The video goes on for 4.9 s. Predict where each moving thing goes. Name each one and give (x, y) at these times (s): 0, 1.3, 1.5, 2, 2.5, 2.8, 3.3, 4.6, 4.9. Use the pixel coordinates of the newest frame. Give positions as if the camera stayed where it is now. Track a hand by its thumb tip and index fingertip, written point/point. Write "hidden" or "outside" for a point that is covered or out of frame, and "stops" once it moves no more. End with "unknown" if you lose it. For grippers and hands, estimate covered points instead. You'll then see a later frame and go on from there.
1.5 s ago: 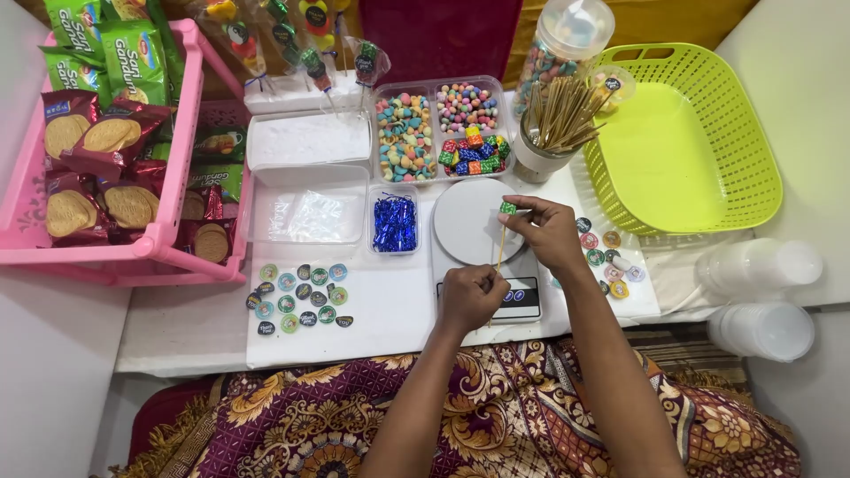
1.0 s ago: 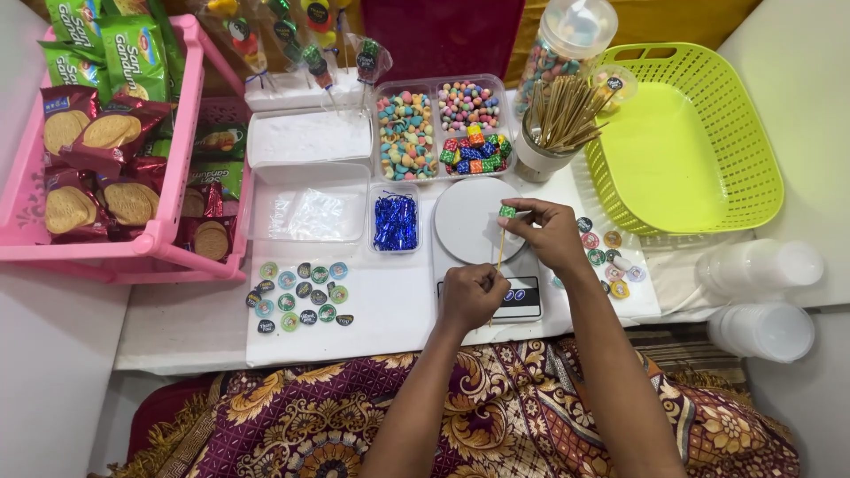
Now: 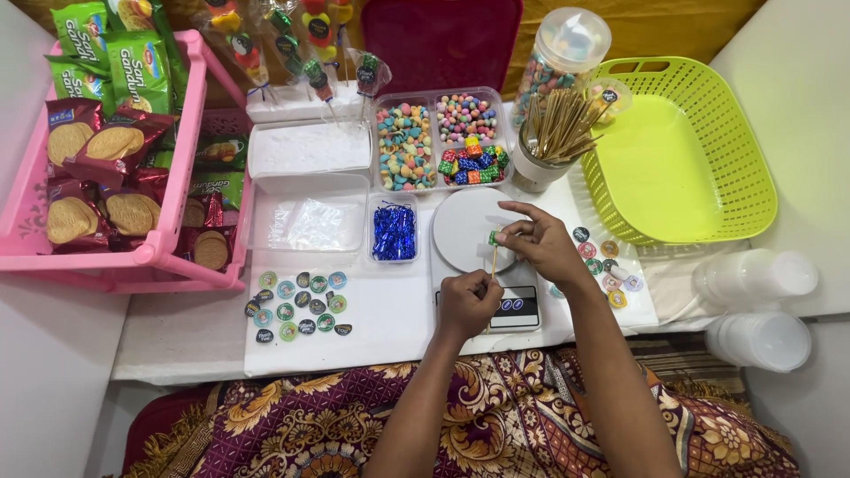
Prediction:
green dice bead: (494, 238) (485, 255) (483, 256) (486, 259) (490, 262) stops
left hand: (492, 281)/(492, 300) (488, 264)/(487, 265) (486, 264)/(487, 265) (485, 264)/(488, 266) (489, 265)/(490, 269) stops
right hand: (501, 241)/(502, 205) (495, 256)/(488, 213) (494, 257)/(484, 223) (492, 241)/(487, 216) (491, 183)/(502, 157) (503, 177)/(512, 150) (505, 174)/(512, 157) (512, 225)/(505, 212) (520, 226)/(509, 209)

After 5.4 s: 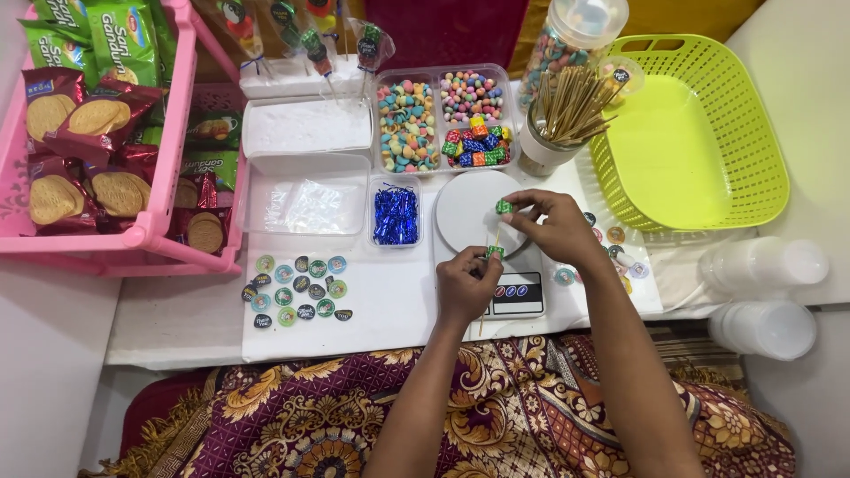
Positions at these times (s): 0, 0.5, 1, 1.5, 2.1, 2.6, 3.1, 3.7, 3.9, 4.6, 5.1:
green dice bead: (503, 207) (503, 216) (500, 220) (496, 227) (493, 233) stops
left hand: (493, 257)/(495, 261) (494, 256)/(496, 261) (493, 255)/(495, 259) (491, 254)/(494, 258) (490, 254)/(493, 255) (487, 252)/(491, 253) (496, 251)/(484, 243) (497, 248)/(485, 242) (494, 248)/(484, 242) (485, 244)/(487, 252) (485, 243)/(490, 254)
right hand: (510, 222)/(508, 204) (508, 232)/(507, 210) (506, 236)/(505, 215) (505, 237)/(502, 220) (503, 240)/(499, 224) (501, 242)/(499, 227) (501, 241)/(498, 226) (500, 244)/(497, 232) (498, 245)/(494, 233) (498, 245)/(494, 236) (480, 162)/(486, 152)

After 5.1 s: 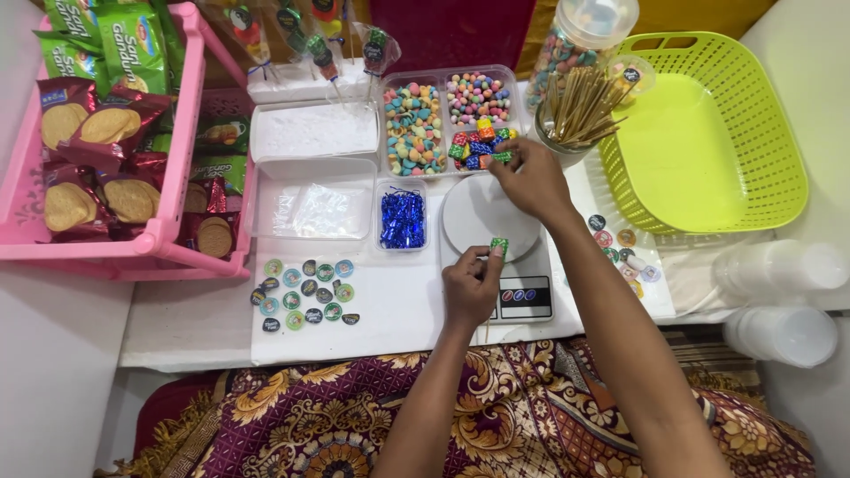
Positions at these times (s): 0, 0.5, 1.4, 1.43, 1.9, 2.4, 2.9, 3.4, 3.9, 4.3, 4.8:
red dice bead: hidden hidden (483, 139) (483, 139) (479, 139) (504, 198) (508, 220) (504, 227) (502, 228) stops
right hand: (491, 166)/(496, 156) (464, 148)/(474, 134) (472, 152)/(478, 143) (472, 152)/(478, 143) (475, 147)/(483, 141) (508, 192)/(507, 188) (513, 218)/(508, 214) (506, 224)/(504, 219) (504, 228)/(506, 221) (503, 230)/(503, 223) (506, 273)/(500, 224)

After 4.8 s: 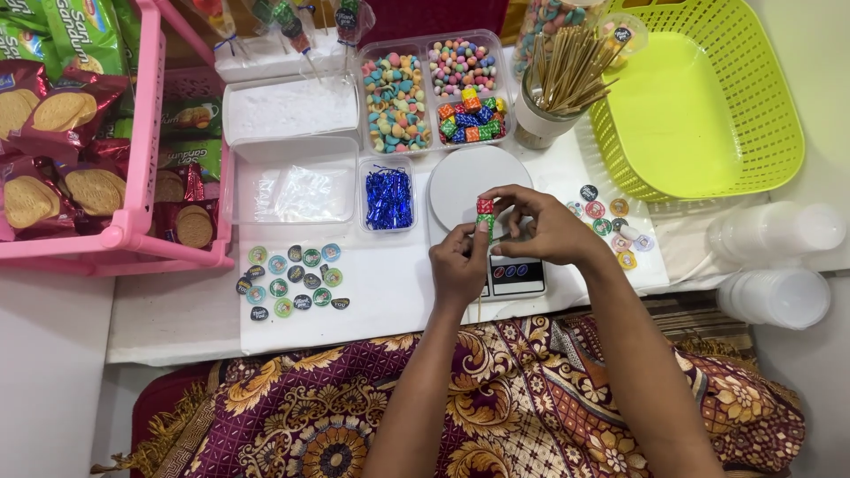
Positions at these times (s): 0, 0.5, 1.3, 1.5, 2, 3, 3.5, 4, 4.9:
wooden skewer: (482, 267) (481, 267) (490, 237) (489, 238) (489, 236) (490, 244) (520, 204) stops
green dice bead: (485, 227) (485, 230) (493, 217) (491, 218) (491, 218) (489, 221) (497, 203) stops
green dice bead: (485, 218) (484, 218) (496, 202) (494, 204) (492, 203) (487, 208) stops
red dice bead: (485, 206) (484, 206) (497, 188) (495, 189) (493, 188) (485, 194) (470, 203) stops
left hand: (481, 224)/(489, 232) (478, 224)/(488, 230) (486, 238)/(494, 251) (485, 237)/(492, 252) (486, 238)/(494, 249) (468, 231)/(481, 264) (479, 232)/(486, 252) (492, 238)/(473, 199) (497, 238)/(479, 200)
right hand: (496, 251)/(488, 201) (488, 248)/(484, 201) (497, 230)/(497, 181) (497, 232)/(496, 184) (495, 231)/(493, 183) (483, 238)/(500, 190) (514, 215)/(513, 194) (501, 215)/(501, 195) (498, 213)/(499, 195)

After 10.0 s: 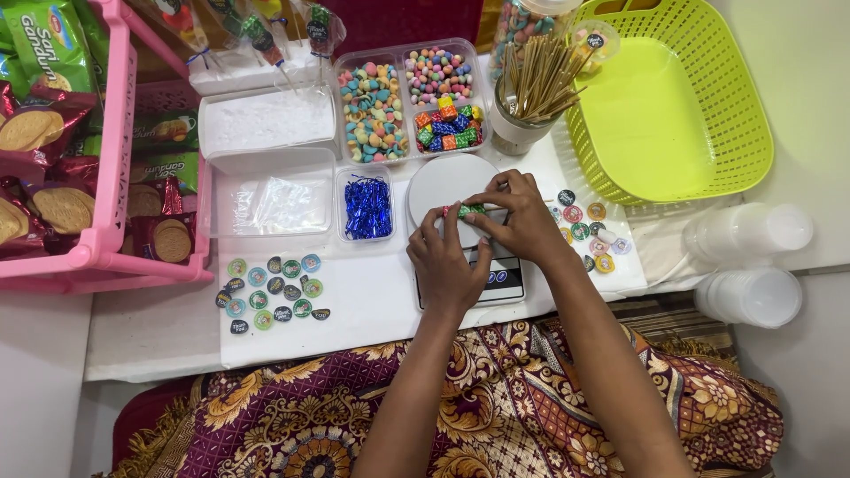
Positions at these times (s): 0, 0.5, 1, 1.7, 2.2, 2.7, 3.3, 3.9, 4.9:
right hand: (469, 217)/(469, 204) (477, 218)/(477, 201) (477, 216)/(479, 199) (469, 223)/(469, 200) (467, 219)/(466, 201) (468, 217)/(466, 200) (467, 223)/(462, 188) (490, 210)/(478, 174) (491, 206)/(477, 177)

